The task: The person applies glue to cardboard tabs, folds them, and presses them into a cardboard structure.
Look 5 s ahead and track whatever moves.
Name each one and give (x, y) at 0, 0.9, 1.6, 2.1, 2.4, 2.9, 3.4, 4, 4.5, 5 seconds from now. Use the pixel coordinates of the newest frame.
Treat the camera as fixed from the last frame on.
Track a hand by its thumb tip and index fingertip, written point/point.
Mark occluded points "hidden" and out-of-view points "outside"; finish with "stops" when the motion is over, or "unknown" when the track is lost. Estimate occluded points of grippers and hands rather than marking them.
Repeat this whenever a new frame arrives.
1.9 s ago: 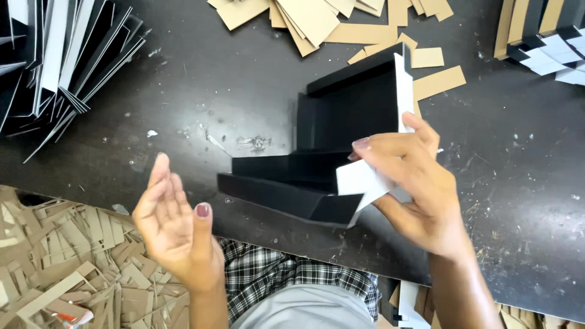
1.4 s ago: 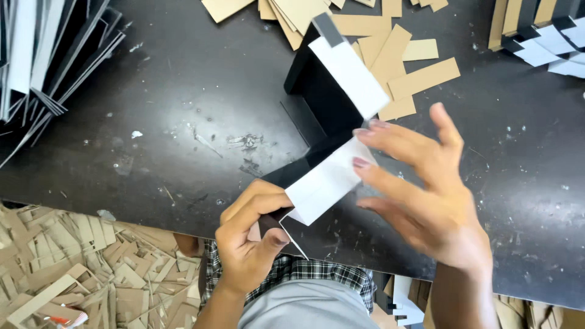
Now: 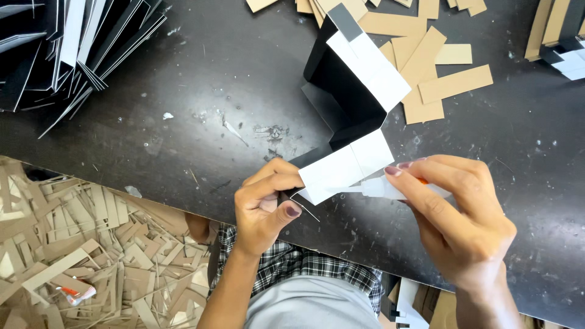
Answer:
black and white folded cardboard box: (352, 128) (351, 128) (350, 128) (351, 127) (353, 124) (350, 125) (346, 117) (349, 124) (351, 130) (354, 132)
small white glue bottle: (395, 187) (389, 188) (387, 187) (438, 170) (419, 145) stops
left hand: (296, 207)/(309, 186) (296, 209)/(310, 186) (296, 208)/(308, 185) (292, 206)/(304, 185) (291, 203)/(304, 187) (287, 201)/(301, 186) (272, 213)/(274, 183) (277, 205)/(288, 192) (286, 209)/(291, 202) (288, 215)/(291, 205)
right hand: (413, 176)/(393, 175) (411, 175)/(383, 175) (412, 176)/(385, 175) (436, 172)/(440, 157) (409, 149)/(422, 140) (455, 171)/(475, 155) (334, 186)/(324, 159) (329, 186)/(319, 171) (329, 195)/(322, 181) (333, 194)/(322, 185)

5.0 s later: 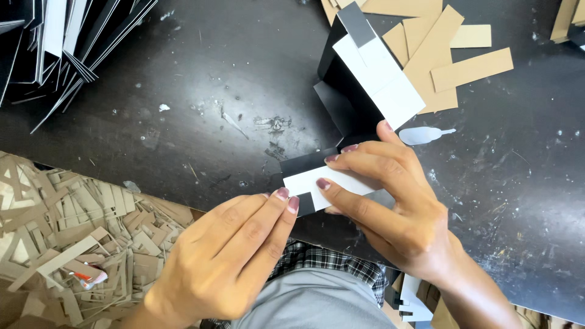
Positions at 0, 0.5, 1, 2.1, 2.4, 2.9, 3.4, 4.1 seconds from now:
black and white folded cardboard box: (358, 128) (333, 127) (310, 127) (339, 139) (349, 136) (354, 127) (376, 130) (360, 129)
brown cardboard strip: (472, 69) (472, 69) (472, 69) (472, 69) (472, 69) (472, 69) (475, 84) (393, 232)
left hand: (286, 219)/(290, 207) (251, 219)/(261, 206) (234, 227)/(245, 211) (262, 225)/(285, 215) (317, 237)/(297, 200) (306, 200)/(288, 169) (344, 208)/(330, 181) (340, 203)/(332, 196)
right hand: (335, 194)/(323, 185) (310, 206)/(296, 190) (289, 213)/(274, 192) (320, 212)/(308, 195) (340, 211)/(332, 193) (579, 87)/(574, 75) (484, 96)/(484, 87) (412, 241)/(415, 221)

